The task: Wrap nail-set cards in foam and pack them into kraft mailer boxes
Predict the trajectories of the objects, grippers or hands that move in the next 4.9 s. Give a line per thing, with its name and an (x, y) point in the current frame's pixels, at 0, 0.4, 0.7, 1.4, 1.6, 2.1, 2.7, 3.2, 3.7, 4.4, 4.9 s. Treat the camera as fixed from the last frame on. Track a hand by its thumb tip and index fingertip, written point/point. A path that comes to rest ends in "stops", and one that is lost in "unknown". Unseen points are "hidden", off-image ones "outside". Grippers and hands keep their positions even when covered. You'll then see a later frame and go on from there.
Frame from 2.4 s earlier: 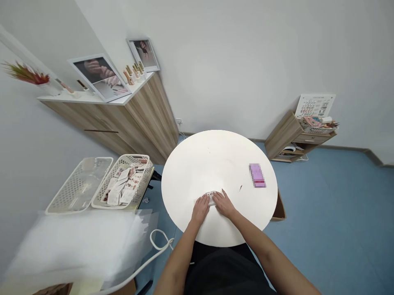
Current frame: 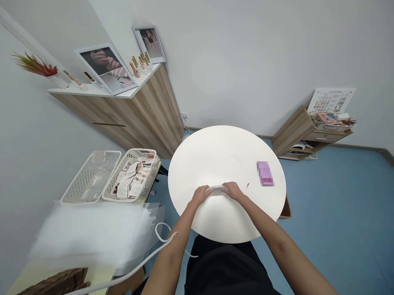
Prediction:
foam-wrapped nail-set card: (217, 189) (212, 188) (217, 187) (212, 188) (211, 188) (210, 188) (216, 185) (217, 186) (217, 176) stops
left hand: (212, 190)/(211, 192) (201, 191)/(200, 185) (215, 197)/(217, 187) (213, 201)/(219, 188) (210, 200)/(217, 189) (204, 193)/(203, 194) (217, 189)/(216, 183) (214, 194)/(220, 190) (215, 179)/(218, 172) (218, 184)/(219, 173) (176, 228)/(173, 223)
right hand: (222, 189)/(221, 188) (221, 183)/(222, 179) (227, 185)/(234, 181) (221, 189)/(219, 188) (224, 192)/(217, 189) (222, 194)/(215, 184) (220, 193)/(219, 177) (222, 195)/(217, 182) (220, 179)/(220, 178) (221, 171)/(225, 173) (197, 182)/(197, 179)

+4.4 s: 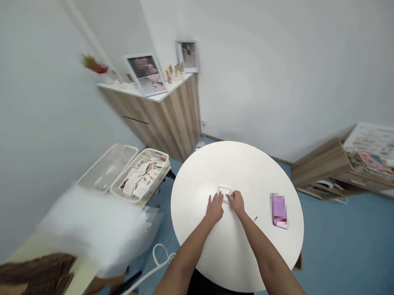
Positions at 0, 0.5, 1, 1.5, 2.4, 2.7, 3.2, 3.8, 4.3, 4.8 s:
kraft mailer box: hidden outside outside outside outside outside (154, 250) (236, 233) (236, 227) (235, 225)
left hand: (222, 208)/(226, 196) (167, 247)/(166, 241) outside outside outside outside (125, 282)/(139, 266) (212, 253)/(221, 247) (225, 251)/(231, 243) (228, 249)/(234, 243)
right hand: (228, 193)/(232, 197) (201, 201)/(201, 197) outside outside outside outside (176, 248)/(164, 238) (238, 260)/(231, 246) (237, 251)/(235, 252) (253, 222)/(256, 216)

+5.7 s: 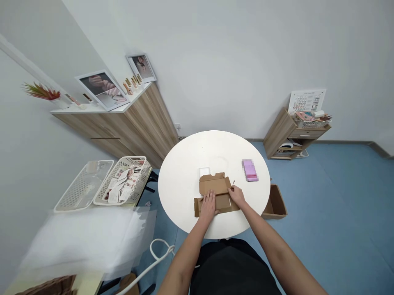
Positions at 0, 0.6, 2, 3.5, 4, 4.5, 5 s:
left hand: (218, 211)/(216, 191) (218, 215)/(215, 194) (217, 217)/(216, 193) (205, 202)/(207, 193) (208, 197)/(209, 198) (209, 200)/(209, 195) (213, 212)/(214, 209)
right hand: (229, 190)/(228, 191) (232, 198)/(229, 201) (225, 201)/(230, 201) (223, 214)/(229, 192) (222, 217)/(228, 191) stops

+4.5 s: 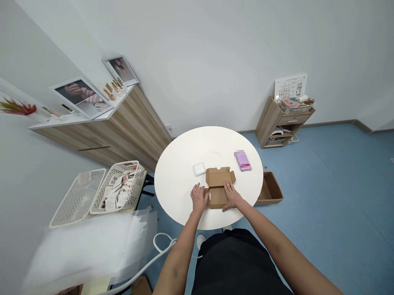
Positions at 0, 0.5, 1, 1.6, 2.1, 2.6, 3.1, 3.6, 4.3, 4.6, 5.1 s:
foam-wrapped nail-set card: (199, 169) (199, 169) (199, 169) (199, 169) (199, 169) (199, 169) (199, 169) (192, 170) (190, 165) (204, 179) (203, 189)
kraft mailer box: (219, 188) (218, 187) (217, 186) (218, 186) (219, 185) (219, 184) (209, 192) (201, 194) (198, 186) (199, 179) (200, 179)
left hand: (205, 194)/(205, 189) (210, 205)/(211, 201) (207, 203)/(208, 200) (206, 195)/(208, 194) (211, 193)/(210, 194) (208, 194)/(210, 191) (214, 212)/(208, 193) (207, 214)/(198, 194) (202, 205)/(196, 186) (202, 197)/(195, 180) (204, 196)/(198, 179)
right hand: (221, 212)/(224, 183) (221, 210)/(224, 183) (219, 206)/(223, 183) (219, 206)/(223, 183) (220, 206)/(223, 183) (220, 207)/(223, 182) (214, 215)/(211, 190) (197, 171)/(200, 169) (192, 163)/(195, 161) (204, 176)/(204, 172) (205, 186)/(203, 185)

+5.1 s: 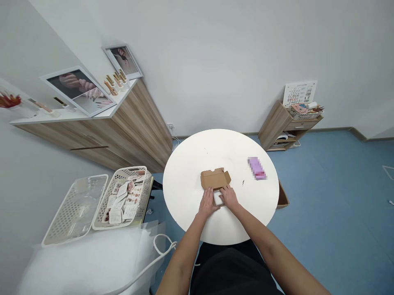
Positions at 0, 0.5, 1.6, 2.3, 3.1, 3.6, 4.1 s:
kraft mailer box: (215, 188) (218, 188) (221, 197) stops
left hand: (220, 206)/(214, 187) (202, 186)/(197, 182) (206, 198)/(210, 191) (213, 215)/(210, 203) (205, 195)/(205, 199) stops
right hand: (221, 195)/(219, 194) (230, 173)/(229, 177) (236, 191)/(229, 187) (238, 210)/(230, 197) (232, 191)/(229, 190) stops

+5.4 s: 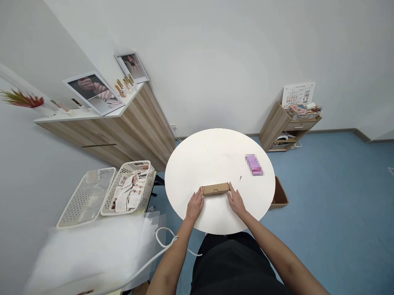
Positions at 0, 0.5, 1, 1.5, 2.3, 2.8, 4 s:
kraft mailer box: (215, 189) (217, 188) (217, 188) (217, 187) (287, 201) (325, 200) (263, 195)
left hand: (203, 198)/(204, 188) (205, 193)/(208, 185) (205, 193)/(207, 185) (204, 193)/(207, 185) (271, 201)/(272, 193) (308, 202)/(305, 192) (260, 199)/(259, 192)
right hand: (229, 193)/(228, 183) (232, 187)/(229, 188) (231, 190)/(228, 189) (229, 185)/(229, 185) (303, 213)/(300, 197) (341, 206)/(334, 197) (262, 193)/(259, 189)

